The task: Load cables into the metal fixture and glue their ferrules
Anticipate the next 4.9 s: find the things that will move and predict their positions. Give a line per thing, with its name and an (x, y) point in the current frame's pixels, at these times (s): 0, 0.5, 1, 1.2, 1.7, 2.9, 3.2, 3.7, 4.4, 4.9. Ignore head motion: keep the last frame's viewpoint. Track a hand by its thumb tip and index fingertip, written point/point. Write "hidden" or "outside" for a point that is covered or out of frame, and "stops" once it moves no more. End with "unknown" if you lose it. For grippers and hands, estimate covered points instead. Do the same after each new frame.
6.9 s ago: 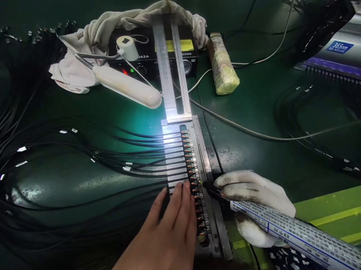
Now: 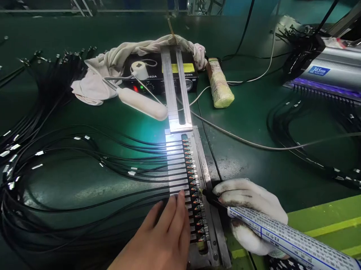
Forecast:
white and blue glue tube with black nozzle: (284, 236) (281, 234) (283, 237) (283, 238) (283, 237) (279, 232) (294, 259) (287, 254) stops
right hand: (231, 225)/(222, 204) (229, 222)/(219, 202) (232, 226)/(221, 206) (232, 225)/(222, 206) (232, 226)/(222, 207) (229, 221)/(220, 201) (241, 240)/(230, 215) (232, 235)/(223, 213) stops

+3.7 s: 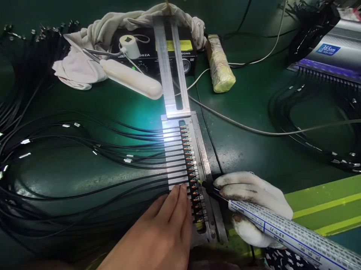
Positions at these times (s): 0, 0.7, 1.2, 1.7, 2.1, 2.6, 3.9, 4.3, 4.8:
white and blue glue tube with black nozzle: (287, 231) (288, 232) (287, 232) (285, 227) (287, 227) (285, 228) (283, 222) (287, 228) (292, 233)
left hand: (185, 238)/(195, 206) (189, 237)/(193, 207) (190, 241)/(193, 208) (189, 244)/(193, 209) (190, 240)/(194, 209) (193, 242)/(194, 209) (192, 241)/(194, 206) (192, 239)/(194, 205) (189, 246)/(195, 209)
right hand: (231, 216)/(222, 196) (233, 216)/(223, 199) (233, 217)/(223, 198) (233, 215)/(223, 196) (232, 212)/(224, 193) (231, 215)/(222, 197) (233, 211)/(223, 193) (234, 218)/(224, 197) (237, 221)/(227, 199)

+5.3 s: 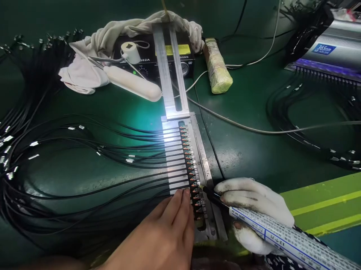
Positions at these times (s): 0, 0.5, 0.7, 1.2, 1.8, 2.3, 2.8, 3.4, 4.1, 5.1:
white and blue glue tube with black nozzle: (287, 238) (286, 237) (288, 239) (289, 239) (285, 234) (284, 233) (287, 237) (284, 232) (286, 236) (295, 261)
left hand: (189, 246)/(196, 213) (189, 247)/(195, 212) (189, 245)/(195, 211) (186, 245)/(196, 213) (191, 245)/(196, 211) (191, 238)/(195, 211) (192, 239)/(195, 210) (191, 237)/(195, 209) (192, 236)/(196, 210) (192, 253)/(196, 217)
right hand: (232, 222)/(222, 202) (231, 222)/(222, 202) (233, 222)/(224, 204) (233, 223)/(224, 204) (231, 220)/(223, 201) (232, 217)/(223, 199) (233, 221)/(224, 203) (232, 221)/(222, 200) (234, 219)/(224, 204) (234, 235)/(226, 216)

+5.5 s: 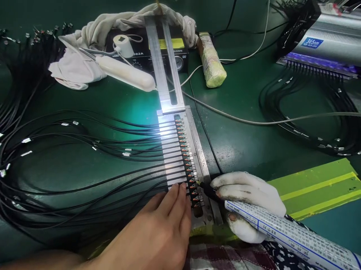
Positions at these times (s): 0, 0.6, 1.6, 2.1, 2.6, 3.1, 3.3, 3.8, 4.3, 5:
white and blue glue tube with black nozzle: (281, 229) (284, 231) (280, 224) (280, 226) (284, 229) (288, 241) (286, 237) (289, 241) (289, 241) (285, 236)
right hand: (226, 217)/(218, 197) (230, 217)/(220, 200) (228, 211)/(219, 194) (229, 213)/(219, 196) (231, 216)/(221, 198) (231, 225)/(222, 206) (229, 222)/(221, 204) (233, 223)/(223, 206) (234, 225)/(223, 206) (230, 219)/(221, 203)

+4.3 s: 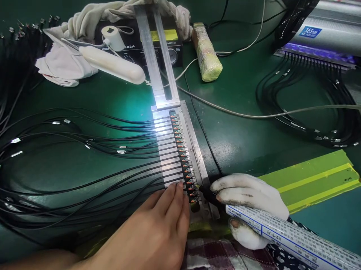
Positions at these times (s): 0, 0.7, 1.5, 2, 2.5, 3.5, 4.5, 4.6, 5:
white and blue glue tube with black nozzle: (284, 233) (280, 228) (293, 244) (287, 244) (290, 246) (286, 242) (290, 247) (290, 248) (298, 256)
left hand: (187, 227)/(191, 201) (187, 229)/(192, 199) (185, 232)/(191, 204) (188, 240)/(195, 212) (189, 240)/(195, 213) (187, 238)/(194, 211) (189, 241)/(197, 212) (190, 242)/(197, 211) (190, 242)/(195, 214)
right hand: (229, 219)/(219, 201) (226, 214)/(216, 197) (239, 232)/(226, 205) (228, 225)/(220, 206) (232, 233)/(222, 210) (230, 224)/(220, 206) (231, 233)/(221, 210) (231, 232)/(221, 210) (239, 237)/(226, 215)

